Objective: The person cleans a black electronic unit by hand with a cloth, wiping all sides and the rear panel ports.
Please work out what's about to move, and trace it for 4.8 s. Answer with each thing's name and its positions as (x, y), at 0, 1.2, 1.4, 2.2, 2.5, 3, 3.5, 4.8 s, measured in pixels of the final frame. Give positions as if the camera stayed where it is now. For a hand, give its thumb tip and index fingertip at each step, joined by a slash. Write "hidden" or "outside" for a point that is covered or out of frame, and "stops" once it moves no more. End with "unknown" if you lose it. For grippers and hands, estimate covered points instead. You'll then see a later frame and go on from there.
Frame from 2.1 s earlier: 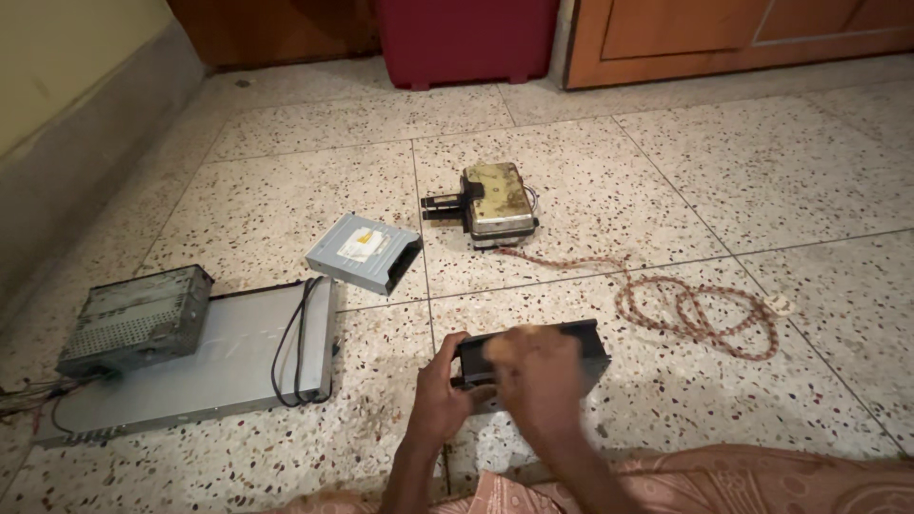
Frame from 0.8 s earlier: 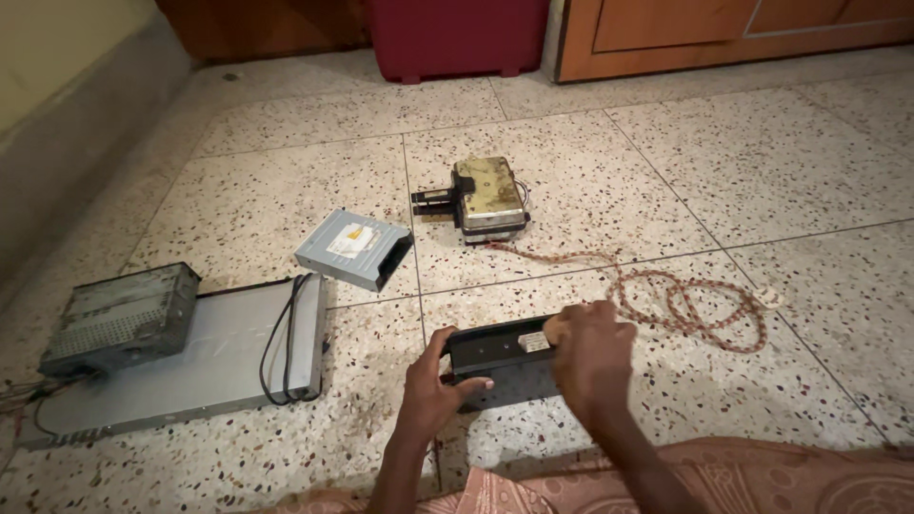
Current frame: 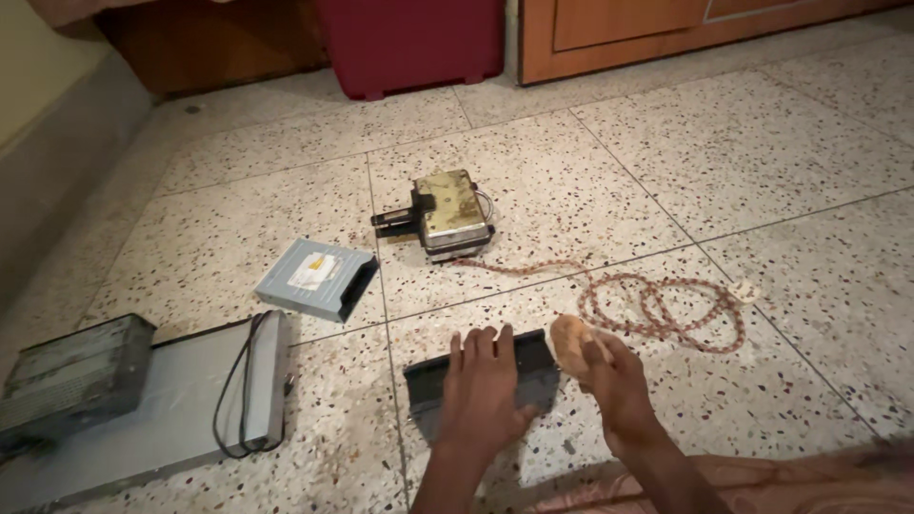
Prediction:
black electronic unit: (483, 385) (496, 369) (465, 379) (451, 403) (485, 398) (466, 393) (462, 395) (499, 391)
orange cleaning cloth: (574, 346) (571, 323) (482, 348) (477, 371) (451, 395) (491, 371) (481, 364) (626, 303)
left hand: (534, 410)/(503, 326) (491, 410)/(455, 354) (484, 410)/(453, 356) (479, 428)/(451, 376) (445, 394)/(452, 382) (486, 418)/(459, 371) (479, 422)/(455, 376) (488, 432)/(455, 375)
right hand: (589, 342)/(576, 339) (600, 311)/(579, 304) (495, 350)/(479, 339) (481, 400)/(461, 386) (468, 415)/(451, 388) (491, 393)/(486, 351) (487, 390)/(478, 341) (616, 308)/(633, 273)

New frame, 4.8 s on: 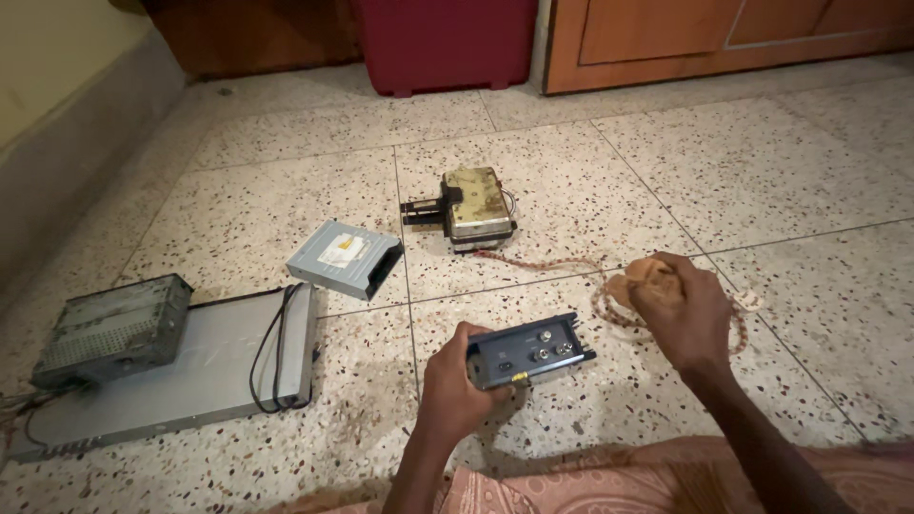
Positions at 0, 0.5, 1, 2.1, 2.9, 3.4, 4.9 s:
orange cleaning cloth: (646, 287) (553, 336) (589, 323) (603, 338) (596, 345) (601, 338) (562, 339)
right hand: (636, 290)/(653, 261) (547, 349)/(542, 310) (588, 327)/(593, 296) (605, 337)/(606, 323) (598, 341)/(589, 334) (615, 334)/(599, 331) (561, 348)/(558, 310)

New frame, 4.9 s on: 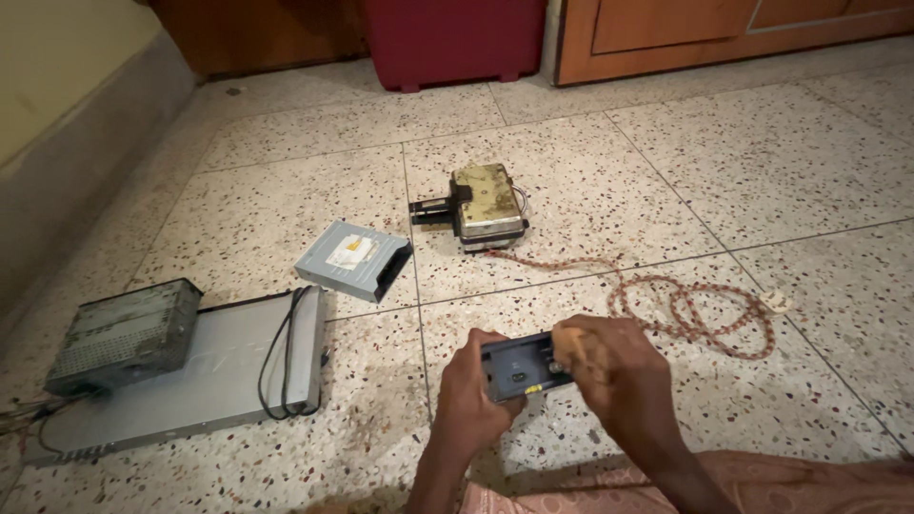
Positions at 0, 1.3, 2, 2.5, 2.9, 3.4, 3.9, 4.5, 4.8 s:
black electronic unit: (531, 366) (529, 366) (541, 367) (533, 370) (556, 363) (539, 351) (531, 337) (541, 337) (533, 336)
orange cleaning cloth: (576, 350) (512, 364) (606, 311) (556, 327) (488, 342) (631, 317) (529, 358) (533, 359) (585, 338)
left hand: (527, 399)/(501, 344) (532, 392)/(498, 351) (527, 404)/(495, 347) (528, 399)/(496, 348) (530, 398)/(492, 329) (538, 391)/(494, 339) (526, 374)/(487, 343) (541, 377)/(503, 328) (538, 374)/(499, 324)
right hand: (575, 359)/(571, 320) (535, 375)/(529, 352) (610, 311)/(622, 292) (563, 325)/(547, 313) (514, 362)/(484, 336) (631, 316)/(638, 295) (521, 390)/(515, 365) (535, 383)/(528, 355) (574, 349)/(584, 323)

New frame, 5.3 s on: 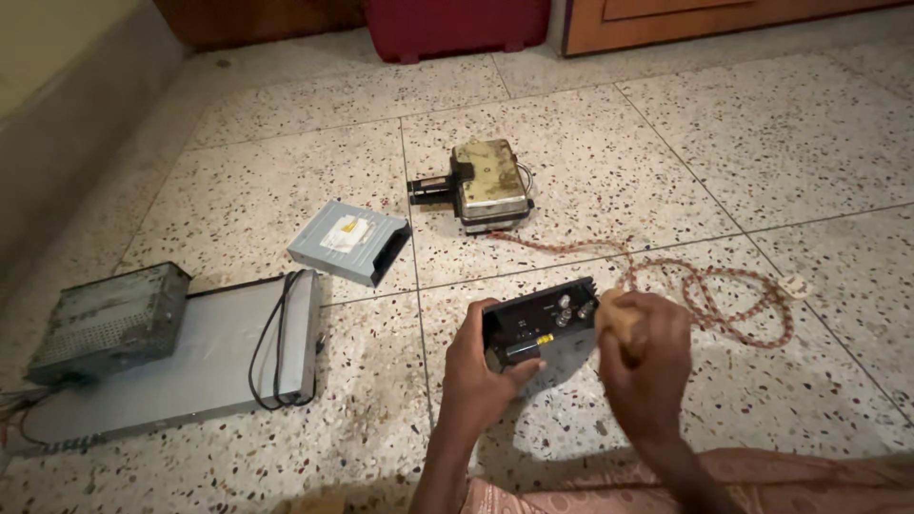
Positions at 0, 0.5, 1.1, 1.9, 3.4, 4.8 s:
black electronic unit: (543, 323) (540, 325) (539, 334) (540, 342) (546, 364) (570, 362)
orange cleaning cloth: (620, 320) (617, 317) (630, 338) (618, 391) (626, 350) (485, 354)
left hand: (542, 363)/(502, 306) (544, 364)/(503, 308) (534, 357)/(492, 306) (462, 351)/(455, 325) (521, 405)/(492, 354) (508, 376)/(495, 346)
right hand: (607, 328)/(619, 316) (606, 321)/(620, 297) (620, 323)/(635, 317) (652, 327)/(593, 325) (635, 324)/(620, 327) (497, 390)/(466, 349)

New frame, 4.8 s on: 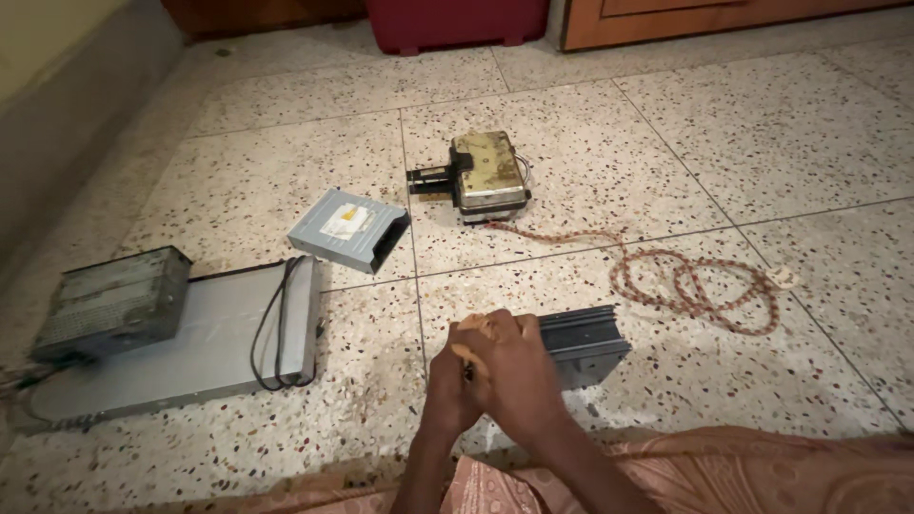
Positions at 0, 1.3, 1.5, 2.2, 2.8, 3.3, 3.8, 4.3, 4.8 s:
black electronic unit: (557, 348) (556, 349) (540, 349) (537, 348) (551, 350) (539, 350) (533, 352) (525, 356) (537, 349)
orange cleaning cloth: (474, 340) (480, 338) (516, 331) (522, 330) (474, 339) (510, 331) (607, 307) (541, 320) (625, 358)
left hand: (497, 362)/(484, 333) (509, 373)/(478, 334) (507, 383)/(476, 342) (511, 383)/(478, 343) (511, 376)/(481, 320) (511, 383)/(482, 343) (513, 379)/(480, 334) (512, 383)/(479, 335) (516, 371)/(481, 326)
right hand: (486, 375)/(456, 335) (484, 351)/(485, 326) (511, 331)/(505, 327) (525, 334)/(530, 319) (488, 358)/(475, 320) (489, 364)/(499, 317) (605, 314)/(601, 302) (544, 336)/(530, 321) (629, 321)/(616, 326)

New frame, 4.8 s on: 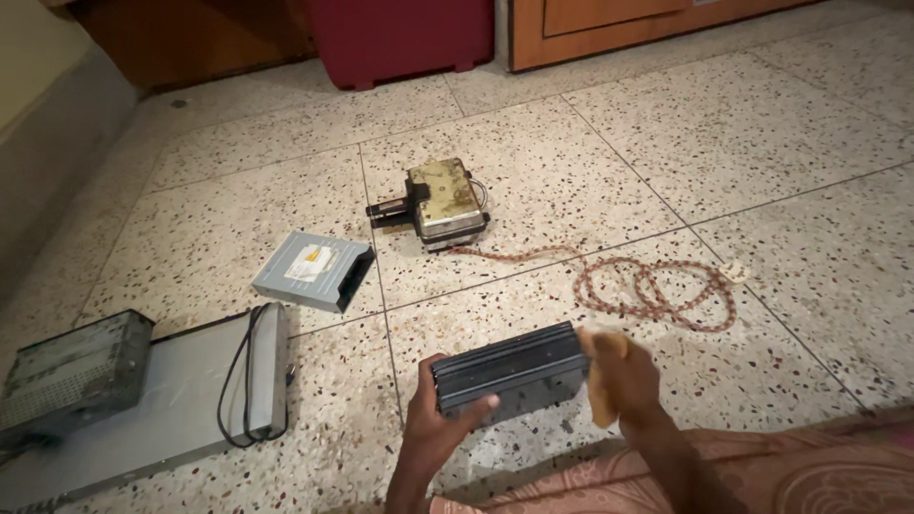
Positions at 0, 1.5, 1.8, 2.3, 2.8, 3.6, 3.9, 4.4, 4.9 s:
black electronic unit: (510, 374) (476, 377) (470, 376) (456, 381) (482, 386) (481, 386) (482, 387) (485, 387) (477, 380)
orange cleaning cloth: (601, 371) (544, 366) (550, 357) (501, 362) (523, 344) (515, 351) (478, 358) (500, 349) (483, 379)
left hand: (490, 400)/(453, 357) (450, 350)/(441, 354) (400, 348)/(406, 362) (380, 363)/(402, 374) (413, 370)/(430, 367) (437, 373)/(446, 360) (432, 367)/(452, 365) stops
right hand: (600, 334)/(590, 339) (549, 348)/(532, 345) (558, 338)/(542, 333) (496, 353)/(494, 337) (516, 346)/(512, 335) (519, 346)/(511, 339) (487, 343)/(483, 347) (499, 343)/(498, 347) (489, 393)/(484, 387)

